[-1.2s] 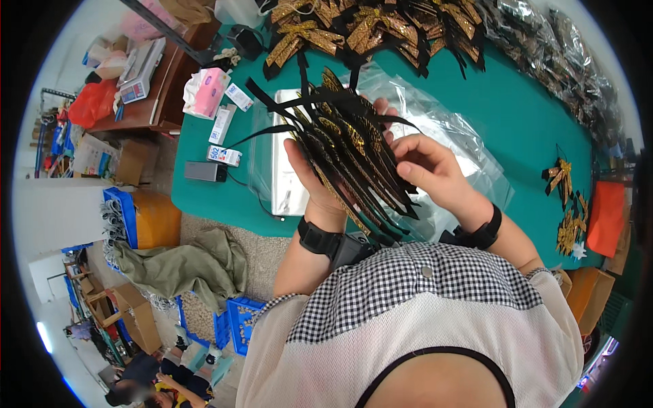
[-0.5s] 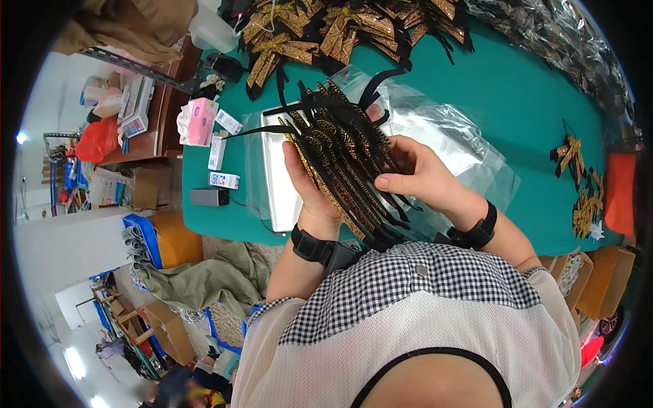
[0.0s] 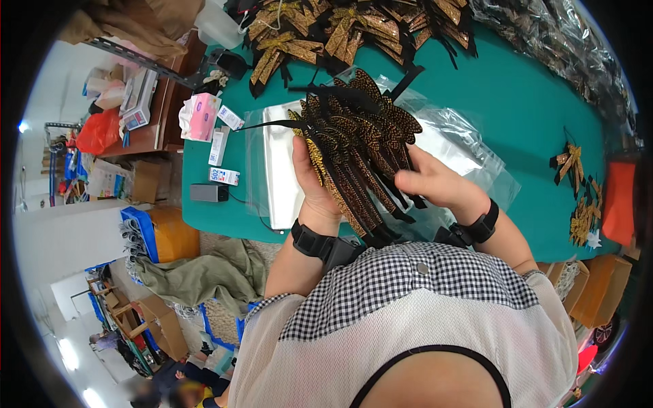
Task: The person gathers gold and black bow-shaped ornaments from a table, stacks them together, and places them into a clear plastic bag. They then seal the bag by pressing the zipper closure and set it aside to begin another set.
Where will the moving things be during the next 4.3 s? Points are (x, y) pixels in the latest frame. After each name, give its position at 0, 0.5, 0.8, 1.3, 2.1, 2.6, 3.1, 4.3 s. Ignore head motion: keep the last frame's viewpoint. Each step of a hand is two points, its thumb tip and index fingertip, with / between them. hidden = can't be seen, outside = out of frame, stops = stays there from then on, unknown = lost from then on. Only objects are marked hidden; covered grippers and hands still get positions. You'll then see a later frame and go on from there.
stack of gold and black bows: (355, 153) (347, 146) (330, 146) (293, 106) (313, 98) (307, 101) (308, 101) (316, 120)
small bunch of gold and black bows: (362, 31) (362, 31) (362, 31) (362, 31) (357, 33) (373, 35) (368, 31) (353, 76)
left hand: (286, 139)/(340, 115) (282, 134)/(338, 110) (278, 138)/(327, 108) (248, 112)/(289, 79) (270, 99)/(309, 79) (260, 102)/(297, 75) (262, 102)/(302, 74) (269, 114)/(311, 87)
right hand: (392, 170)/(373, 142) (371, 184)/(362, 140) (355, 189)/(354, 144) (368, 64)/(372, 60) (381, 46)/(388, 31) (391, 50)/(399, 46) (389, 52)/(401, 38) (368, 112)/(375, 90)

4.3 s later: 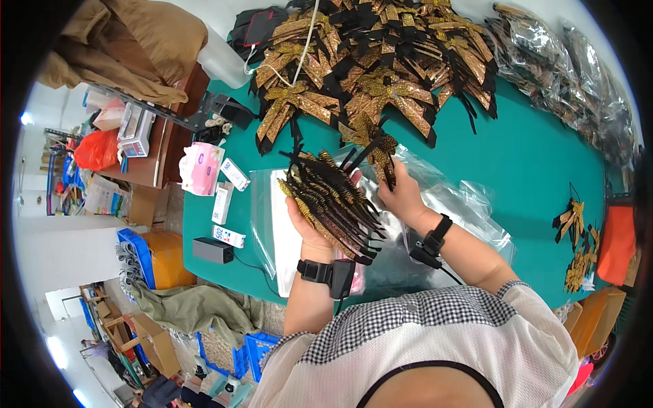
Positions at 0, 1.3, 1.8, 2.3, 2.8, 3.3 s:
stack of gold and black bows: (332, 204) (348, 223) (347, 220) (348, 215) (339, 217) (313, 208)
left hand: (282, 196)/(327, 162) (280, 211)/(358, 164) unknown
right hand: (383, 185)/(392, 159) (396, 232)/(388, 197) (386, 249)/(387, 184) (393, 236)/(392, 192) (379, 259)/(382, 196) (379, 199)/(367, 161)

